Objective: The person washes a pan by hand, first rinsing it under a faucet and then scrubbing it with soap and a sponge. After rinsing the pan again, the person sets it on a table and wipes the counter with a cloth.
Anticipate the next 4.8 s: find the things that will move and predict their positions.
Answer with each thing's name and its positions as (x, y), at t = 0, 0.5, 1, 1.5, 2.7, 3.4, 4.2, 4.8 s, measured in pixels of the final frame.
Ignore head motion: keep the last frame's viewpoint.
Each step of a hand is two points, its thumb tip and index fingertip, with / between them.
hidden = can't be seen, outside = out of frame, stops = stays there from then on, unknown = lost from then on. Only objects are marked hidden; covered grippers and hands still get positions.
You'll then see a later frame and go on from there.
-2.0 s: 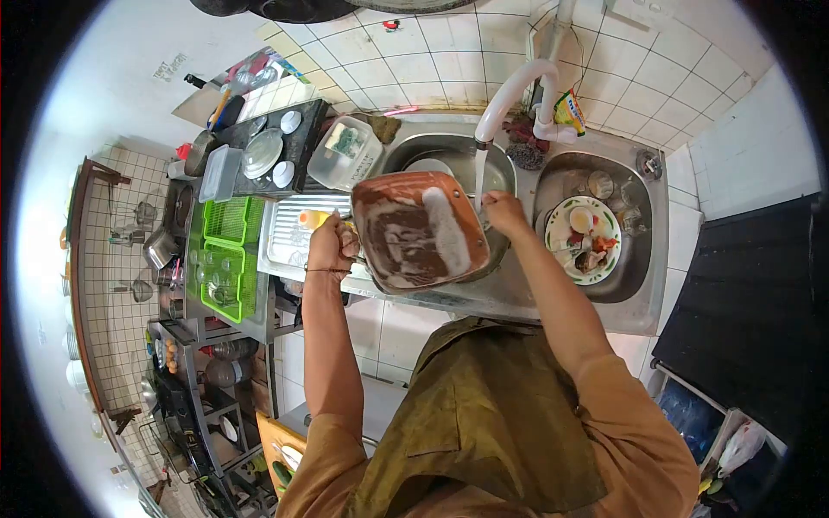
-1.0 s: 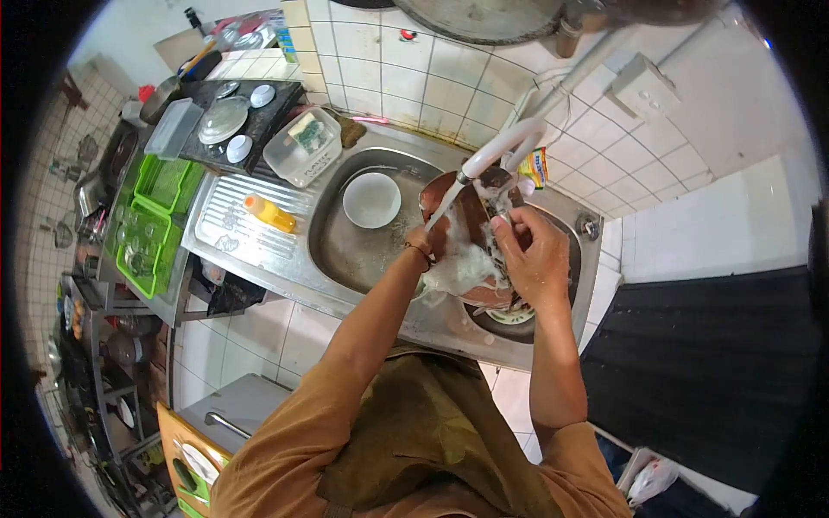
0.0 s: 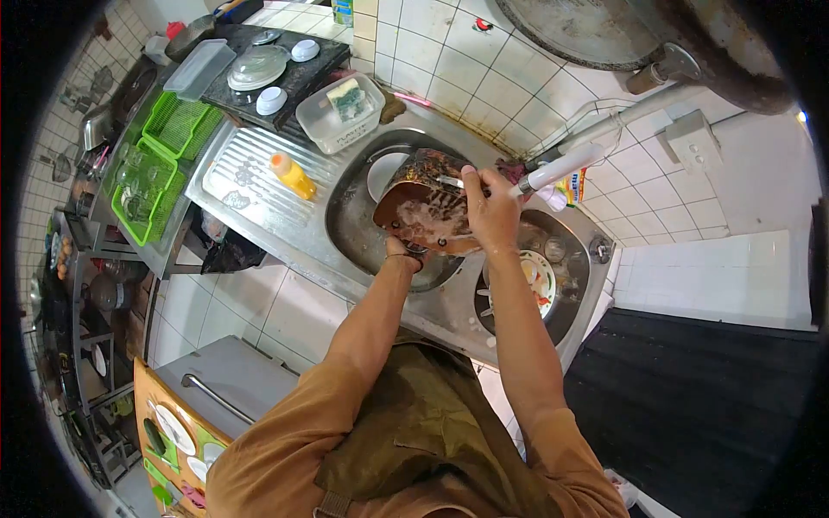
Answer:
square copper-colored pan with two handles: (430, 207) (446, 223) (485, 219) (514, 242) (435, 214) (447, 223) (454, 226) (424, 214)
left hand: (389, 224)/(415, 220) (393, 224)/(408, 212) (409, 193)/(420, 190) (450, 191)/(451, 198) (364, 168)/(365, 189) (383, 182)/(387, 195) (403, 174)/(401, 185) (360, 164)/(361, 177)
right hand: (468, 170)/(475, 186) (517, 226)/(531, 212) (548, 267)/(537, 262) (560, 299)/(556, 287) (504, 247)/(491, 236) (522, 236)/(500, 237) (522, 255)/(503, 250) (485, 232)/(468, 231)

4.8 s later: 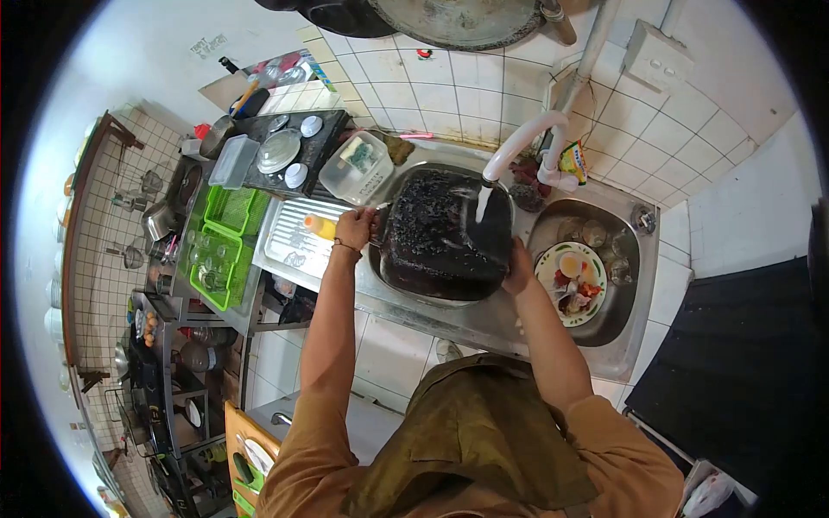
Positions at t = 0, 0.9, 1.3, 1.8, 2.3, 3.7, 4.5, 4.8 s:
square copper-colored pan with two handles: (446, 234) (527, 247) (457, 242) (453, 250) (439, 251) (535, 236) (439, 180) (419, 164)
left hand: (374, 207)/(379, 218) (472, 218)/(484, 215) (415, 244)/(428, 238) (408, 243)/(415, 243) (359, 247)/(362, 256) (469, 199)/(473, 213) (371, 169)/(373, 195) (385, 165)/(379, 185)
right hand: (514, 235)/(497, 239) (616, 220)/(601, 237) (499, 176)/(504, 190) (484, 188)/(476, 181) (509, 218)/(514, 215) (602, 228)/(600, 221) (510, 187)/(513, 183) (481, 188)/(480, 182)

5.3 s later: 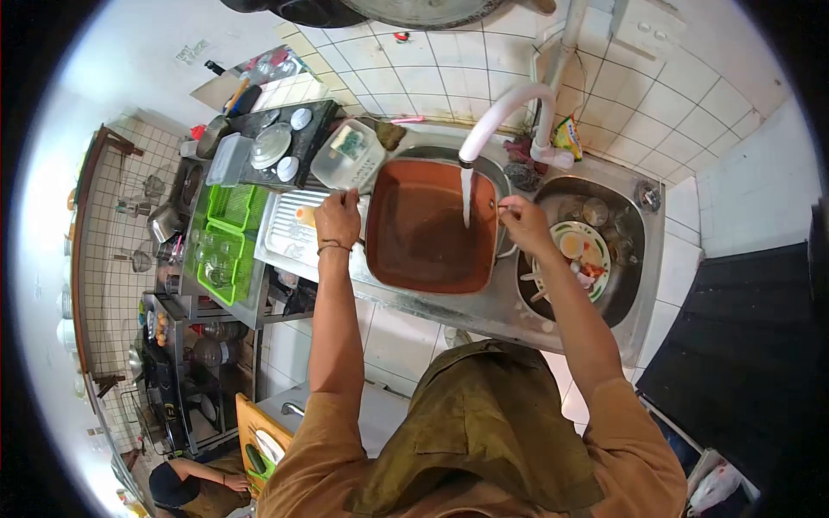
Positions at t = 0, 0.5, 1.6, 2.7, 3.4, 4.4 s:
square copper-colored pan with two handles: (431, 225) (470, 222) (479, 243) (403, 193) (445, 228) (524, 219)
left hand: (356, 190)/(354, 200) (396, 203)/(398, 216) (407, 218)/(407, 235) (401, 175)/(389, 172) (359, 186)/(355, 192) (475, 187)/(484, 190)
right hand: (504, 212)/(505, 208) (542, 195)/(542, 191) (547, 213)/(541, 210) (441, 196)/(435, 192) (509, 205)/(516, 188) (550, 204)/(557, 192)

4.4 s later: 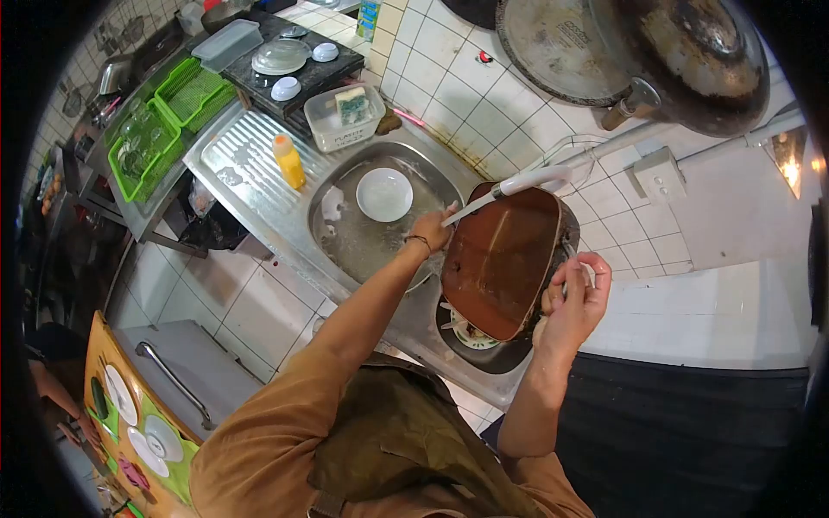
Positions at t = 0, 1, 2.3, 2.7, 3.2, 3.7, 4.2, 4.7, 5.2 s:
square copper-colored pan with two handles: (505, 259) (534, 286) (603, 351) (596, 364) (597, 369) (609, 352) (577, 301) (547, 307) (303, 282)
white plastic faucet knob: (528, 226) (528, 226) (528, 226) (531, 229) (524, 223) (543, 238) hidden hidden hidden
left hand: (453, 210)/(453, 216) (477, 241)/(480, 250) (438, 206)/(440, 217) (529, 227)/(523, 230) (529, 220)/(515, 221) (532, 271)/(528, 285) (485, 267)/(495, 278) (441, 280)/(447, 294) (238, 276)/(254, 282)
right hand: (575, 262)/(581, 257) (587, 310)/(595, 311) (655, 365)/(653, 391) (644, 383)/(641, 407) (633, 407)/(629, 428) (643, 408)/(641, 424) (649, 371)/(638, 360) (617, 363)/(607, 349) (375, 305)/(394, 303)

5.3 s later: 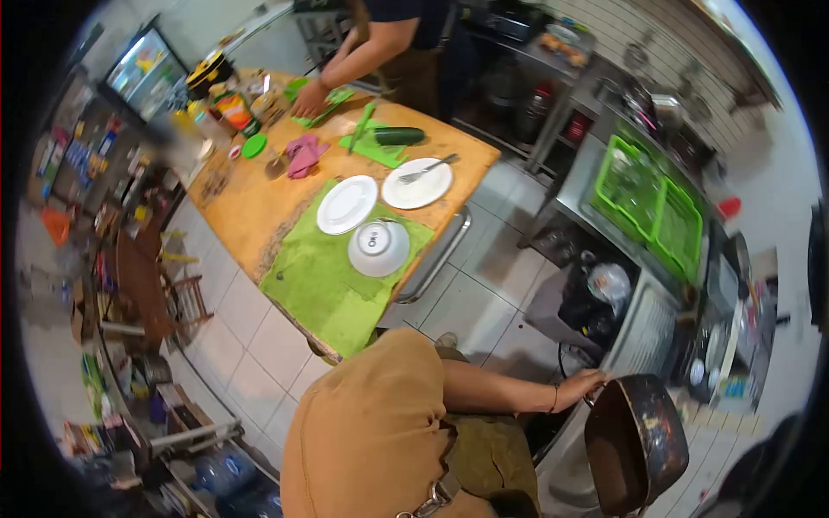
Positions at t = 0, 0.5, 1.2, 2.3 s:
square copper-colored pan with two handles: (635, 443) (599, 251) (591, 145) (576, 117)
left hand: (606, 372)/(599, 386) (530, 189)/(527, 193) (664, 95)/(671, 107) (591, 24)/(606, 36)
right hand: (647, 499)/(637, 501) (670, 245)/(664, 273) (640, 132)/(641, 151) (624, 96)/(626, 111)

